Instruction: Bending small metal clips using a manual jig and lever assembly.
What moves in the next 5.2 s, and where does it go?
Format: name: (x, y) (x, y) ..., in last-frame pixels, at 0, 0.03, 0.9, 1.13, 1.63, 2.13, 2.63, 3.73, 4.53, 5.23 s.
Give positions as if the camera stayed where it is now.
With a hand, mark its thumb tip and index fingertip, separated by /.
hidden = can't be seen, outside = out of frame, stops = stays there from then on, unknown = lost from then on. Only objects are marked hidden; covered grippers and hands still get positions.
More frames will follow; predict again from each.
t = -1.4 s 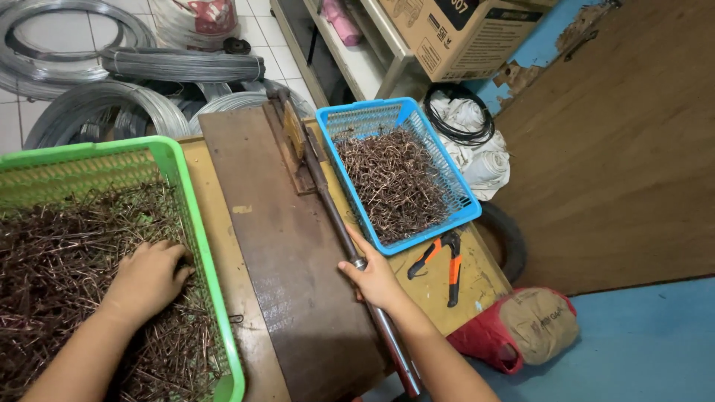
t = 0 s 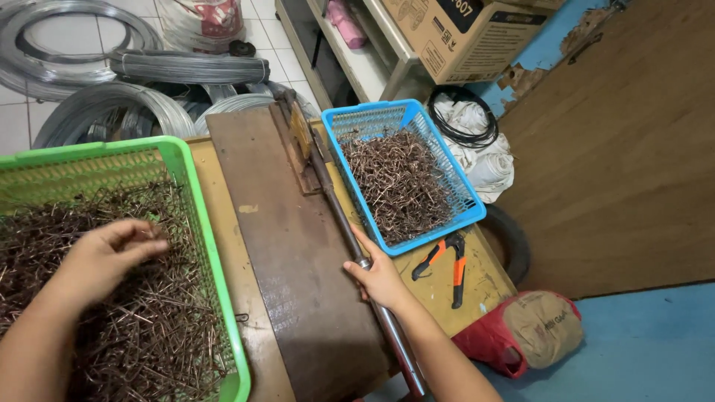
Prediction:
long steel lever handle: (351, 240) (350, 241) (365, 224) (367, 203) (364, 207) (364, 220) (360, 230) (358, 234) (354, 237) (355, 241)
small copper-colored wire clips: (158, 232) (156, 241) (261, 169) (278, 158) (285, 158) hidden hidden (292, 152) hidden hidden
left hand: (162, 250)/(163, 235) (157, 242)/(159, 225) (246, 152)/(235, 157) (258, 148)/(248, 155) (282, 140)/(281, 149) (278, 143)/(276, 151) (289, 144)/(288, 151) (285, 152)/(291, 147) (311, 142)/(310, 117) (391, 233)/(399, 213)
right hand: (344, 264)/(350, 222) (344, 264)/(350, 222) (356, 245)/(361, 201) (359, 218)/(369, 177) (360, 225)/(365, 184) (357, 242)/(362, 200) (352, 253)/(358, 212) (350, 252)/(359, 215) (341, 260)/(351, 254) (340, 267)/(352, 256)

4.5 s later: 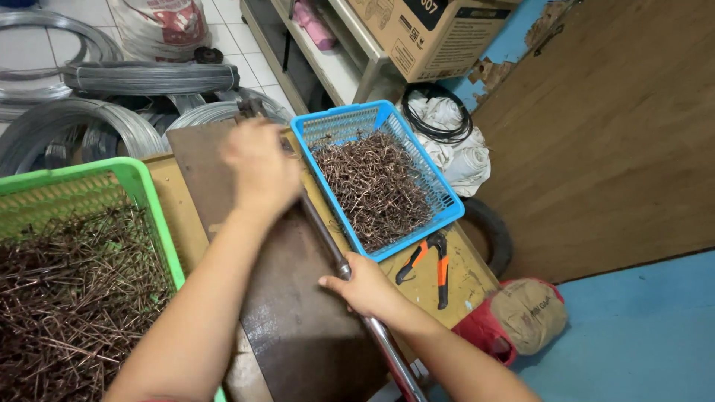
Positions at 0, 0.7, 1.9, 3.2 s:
long steel lever handle: (337, 256) (338, 260) (334, 259) (345, 238)
left hand: (284, 161)/(280, 135) (375, 249)/(381, 225) (370, 249)/(381, 213) (258, 175)/(262, 173)
right hand: (325, 282)/(335, 274) (325, 290)/(336, 276) (325, 278)/(331, 274) (334, 259)/(343, 217)

